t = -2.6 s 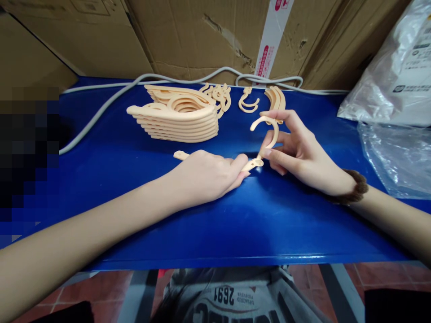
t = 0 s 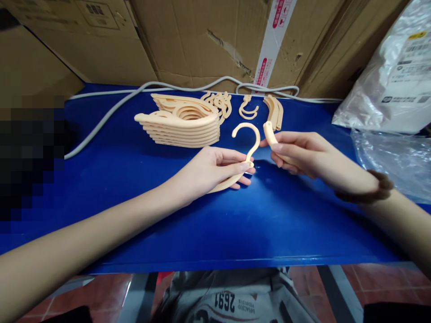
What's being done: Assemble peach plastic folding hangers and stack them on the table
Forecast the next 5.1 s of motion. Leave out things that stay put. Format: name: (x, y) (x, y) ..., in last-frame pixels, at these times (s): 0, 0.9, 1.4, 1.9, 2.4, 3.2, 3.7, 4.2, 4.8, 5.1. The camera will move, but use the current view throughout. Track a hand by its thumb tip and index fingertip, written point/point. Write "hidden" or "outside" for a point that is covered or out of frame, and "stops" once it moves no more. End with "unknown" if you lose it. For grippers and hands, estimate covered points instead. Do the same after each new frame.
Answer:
peach folding hanger with hook: (248, 163) (244, 158) (246, 159) (245, 164) (244, 166) (244, 167) (244, 166) (245, 168) (248, 172) (248, 175)
curved peach hanger arm: (271, 138) (265, 169) (263, 169) (262, 173) (261, 175) (260, 176) (259, 176) (261, 178) (268, 180) (274, 172)
left hand: (253, 165)/(256, 166) (248, 156)/(256, 157) (250, 157)/(258, 159) (249, 164)/(253, 167) (249, 167)/(252, 169) (249, 168)/(251, 171) (247, 169)/(251, 170) (248, 167)/(255, 172) (249, 176)/(243, 186) (246, 181)/(230, 182)
right hand: (269, 143)/(271, 154) (264, 179)/(258, 179) (262, 176)/(258, 169) (262, 181)/(251, 169) (262, 182)/(249, 168) (261, 183)/(249, 166) (261, 183)/(246, 170) (261, 184)/(245, 174) (263, 185)/(252, 178) (265, 181)/(266, 170)

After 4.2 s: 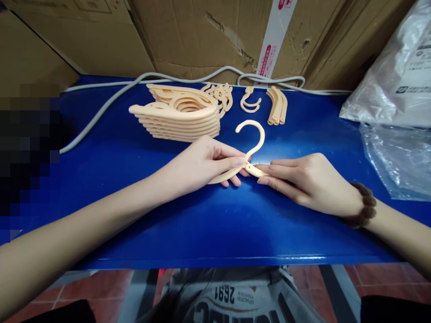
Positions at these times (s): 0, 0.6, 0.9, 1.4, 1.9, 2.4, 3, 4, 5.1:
peach folding hanger with hook: (246, 164) (249, 169) (249, 171) (249, 170) (251, 174) (252, 174) (284, 171) (277, 163) (272, 150)
curved peach hanger arm: (263, 174) (270, 177) (276, 169) (276, 149) (272, 150) (268, 146) (271, 132) (269, 141) (272, 139)
left hand: (249, 163)/(257, 169) (250, 172)/(244, 183) (247, 178)/(231, 179) (250, 176)/(232, 174) (253, 180)/(240, 173) (254, 182)/(241, 173) (253, 188)/(240, 183) (237, 95)/(230, 94) (212, 89)/(207, 92)
right hand: (263, 181)/(246, 170) (265, 182)/(253, 175) (267, 178)/(268, 166) (280, 162)/(270, 151) (270, 173)/(259, 162) (268, 176)/(258, 161) (284, 153)/(282, 155) (283, 149)/(284, 150) (263, 179)/(258, 172)

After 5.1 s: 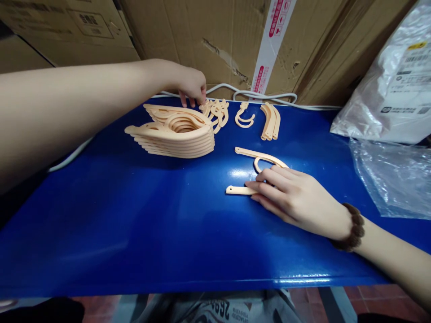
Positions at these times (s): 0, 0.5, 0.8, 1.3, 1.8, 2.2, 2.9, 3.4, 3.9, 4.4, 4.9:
peach folding hanger with hook: (263, 167) (262, 167) (263, 168) (276, 174) (270, 174) (269, 171) (276, 165) (278, 163) (277, 163) (274, 167) (273, 167)
curved peach hanger arm: (263, 156) (262, 156) (264, 157) (277, 159) (275, 161) (272, 159) (279, 151) (281, 149) (279, 147) (276, 152) (276, 153)
small peach hanger end clip: (204, 105) (202, 103) (207, 50) (249, 167) (230, 182) (231, 177) (226, 171) (233, 173) (236, 178) (233, 185) (234, 186)
left hand: (207, 103)/(202, 105) (210, 89)/(204, 103) (231, 3)/(226, 7) (255, 163)/(245, 182) (241, 183)/(226, 194) (239, 182)/(229, 182) (233, 173)/(225, 177) (239, 177)/(228, 181) (239, 182)/(227, 187) (237, 191)/(222, 187) (237, 190)/(222, 188)
right hand: (254, 196)/(250, 188) (254, 195)/(252, 189) (258, 198)/(258, 198) (261, 198)/(263, 201) (262, 196)/(265, 199) (260, 194)/(257, 191) (256, 192)/(243, 179) (257, 189)/(249, 178) (256, 190)/(247, 177) (254, 196)/(247, 182) (254, 196)/(246, 184)

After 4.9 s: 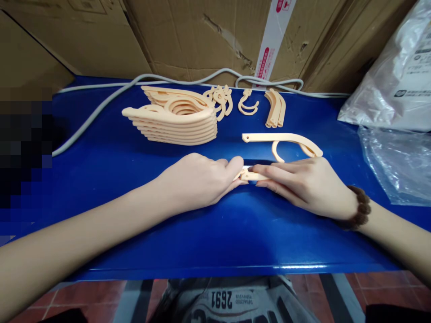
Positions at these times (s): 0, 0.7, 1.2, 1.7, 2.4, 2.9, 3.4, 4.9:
peach folding hanger with hook: (281, 153) (276, 158) (278, 156) (279, 155) (279, 154) (277, 155) (278, 155) (276, 163)
curved peach hanger arm: (284, 137) (278, 144) (280, 141) (282, 140) (283, 137) (280, 139) (281, 139) (273, 143)
small peach hanger end clip: (239, 174) (239, 180) (238, 180) (236, 181) (236, 180) (236, 184) (238, 183) (236, 178)
left hand: (243, 178)/(226, 175) (237, 174)/(222, 180) (243, 181)/(225, 179) (242, 180)/(226, 180) (244, 179)/(225, 180) (246, 187)/(227, 182) (244, 182)/(227, 183) (241, 176)/(233, 178)
right hand: (261, 182)/(252, 171) (263, 183)/(247, 172) (263, 186)/(249, 174) (260, 186)/(250, 174) (263, 182)/(252, 171) (263, 185)/(251, 175) (262, 184)/(257, 177) (278, 153)/(270, 154)

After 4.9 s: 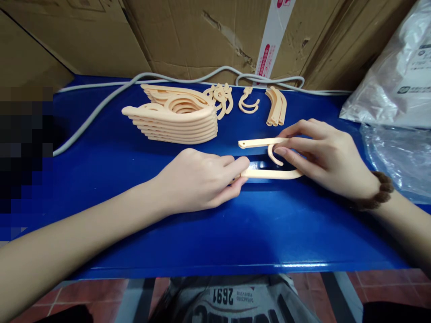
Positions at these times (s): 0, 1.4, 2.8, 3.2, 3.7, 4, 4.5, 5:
peach folding hanger with hook: (277, 161) (277, 172) (267, 175) (256, 181) (236, 180) (232, 173) (229, 178) (229, 178)
curved peach hanger arm: (275, 142) (280, 134) (272, 151) (267, 166) (248, 184) (239, 181) (242, 193) (243, 193)
small peach hanger end clip: (237, 177) (253, 166) hidden (246, 157) (244, 155) (243, 152) stops
left hand: (243, 175)/(234, 177) (228, 167)/(238, 178) (235, 165)/(240, 167) (244, 165)/(241, 157) (237, 162)/(237, 162) (232, 159)/(234, 158) (225, 157)/(229, 155) (225, 154)/(231, 154)
right hand: (280, 151)/(272, 153) (284, 148)/(274, 144) (274, 164)/(270, 161) (268, 175)/(266, 174) (260, 187)/(254, 173) (267, 171)/(264, 162) (270, 169)/(268, 166) (226, 98)/(231, 99)

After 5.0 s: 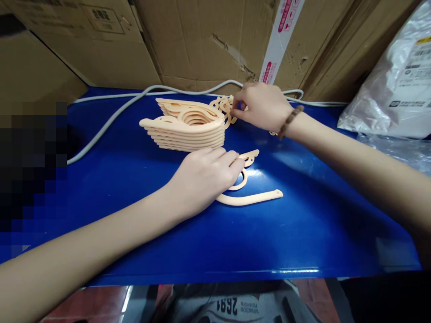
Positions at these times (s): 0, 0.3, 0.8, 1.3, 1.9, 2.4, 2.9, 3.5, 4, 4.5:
peach folding hanger with hook: (236, 186) (237, 185) (237, 185) (236, 186) (243, 184) (237, 172) stops
curved peach hanger arm: (249, 200) (249, 200) (250, 200) (249, 199) (256, 197) (257, 186) (259, 177) stops
small peach hanger end clip: (249, 158) (249, 158) (250, 159) (249, 159) (250, 152) (247, 151) (245, 146) (251, 148) stops
small peach hanger end clip: (228, 111) (227, 116) (228, 117) (247, 125) (301, 145) (279, 162) (280, 169) (282, 172) (281, 174) (280, 176)
left hand: (232, 163)/(237, 162) (232, 164)/(236, 162) (233, 165)/(235, 163) (234, 165)/(236, 160) (261, 195)/(256, 181) (258, 189)/(252, 189) (256, 181)/(250, 183) (258, 186)/(252, 186) (257, 184)/(249, 187) (258, 185)/(253, 186)
right hand: (231, 110)/(235, 110) (218, 104)/(225, 105) (214, 105)/(220, 102) unknown

